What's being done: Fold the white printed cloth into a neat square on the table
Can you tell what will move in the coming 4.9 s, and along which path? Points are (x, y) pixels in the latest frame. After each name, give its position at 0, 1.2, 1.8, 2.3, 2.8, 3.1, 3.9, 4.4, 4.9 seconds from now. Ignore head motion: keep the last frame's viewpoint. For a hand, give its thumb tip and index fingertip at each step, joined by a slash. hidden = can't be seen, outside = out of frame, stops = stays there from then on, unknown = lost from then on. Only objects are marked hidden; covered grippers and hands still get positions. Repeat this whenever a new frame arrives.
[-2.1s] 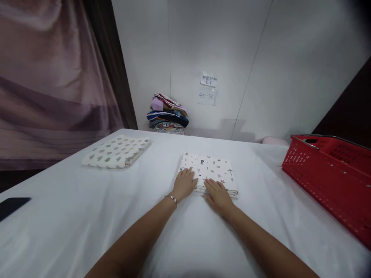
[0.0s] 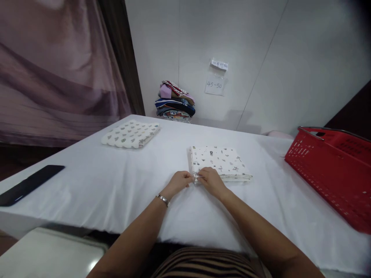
folded white cloth with small multicolored prints: (219, 162) (216, 162) (216, 160) (215, 160) (214, 159) (214, 160) (215, 160) (210, 162) (213, 162)
left hand: (194, 179)/(192, 182) (188, 159)/(191, 159) (191, 152)/(194, 145) (187, 150)/(192, 150) (188, 151)/(191, 150) (185, 151)/(191, 150) (198, 162)/(199, 155) (204, 165)/(203, 157) (204, 164)/(202, 156)
right hand: (199, 178)/(197, 177) (198, 181)/(195, 176) (197, 182)/(191, 175) (198, 183)/(192, 175) (198, 183)/(193, 174) (198, 184)/(193, 175) (198, 186)/(193, 177) (220, 160)/(221, 153) (234, 160)/(237, 157)

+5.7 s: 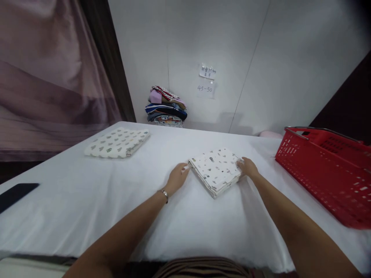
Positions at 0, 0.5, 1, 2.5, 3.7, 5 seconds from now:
folded white cloth with small multicolored prints: (217, 169) (218, 171) (203, 164) stops
left hand: (189, 170)/(189, 165) (193, 165)/(191, 161) (184, 170)/(180, 167) (218, 183)/(220, 183) stops
right hand: (238, 162)/(242, 158) (239, 163)/(242, 161) (218, 148)/(221, 141) (223, 187)/(224, 190) (222, 188)/(223, 192) (224, 182)/(223, 187)

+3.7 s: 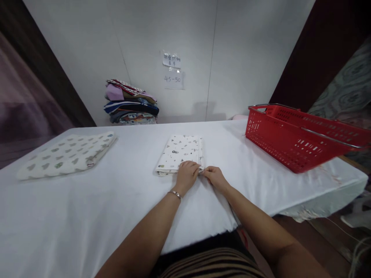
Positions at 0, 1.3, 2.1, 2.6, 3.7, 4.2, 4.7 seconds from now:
left hand: (199, 169)/(202, 167) (198, 169)/(201, 170) (198, 167)/(199, 170) (199, 170)/(201, 172) (164, 171)/(170, 167) (161, 172)/(169, 167) (165, 173)/(172, 168)
right hand: (203, 172)/(205, 176) (203, 166)/(204, 171) (201, 169)/(203, 173) (203, 165)/(203, 171) (201, 158)/(206, 163) (202, 163)/(206, 169) (201, 166)/(206, 171)

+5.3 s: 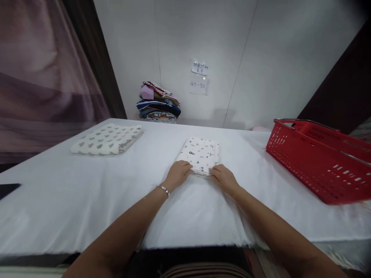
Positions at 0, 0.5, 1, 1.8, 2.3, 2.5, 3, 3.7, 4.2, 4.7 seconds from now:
left hand: (189, 170)/(193, 169) (188, 165)/(192, 164) (187, 169)/(192, 168) (178, 169)/(181, 171) (206, 184)/(209, 176) (212, 184)/(216, 177) (211, 184)/(216, 177) stops
right hand: (212, 176)/(209, 173) (214, 165)/(212, 166) (212, 174)/(207, 172) (216, 176)/(208, 173) (220, 181)/(210, 174) (224, 182)/(214, 175) (216, 145)/(217, 146) (214, 141)/(216, 142) (209, 145)/(212, 140) (202, 161)/(206, 152)

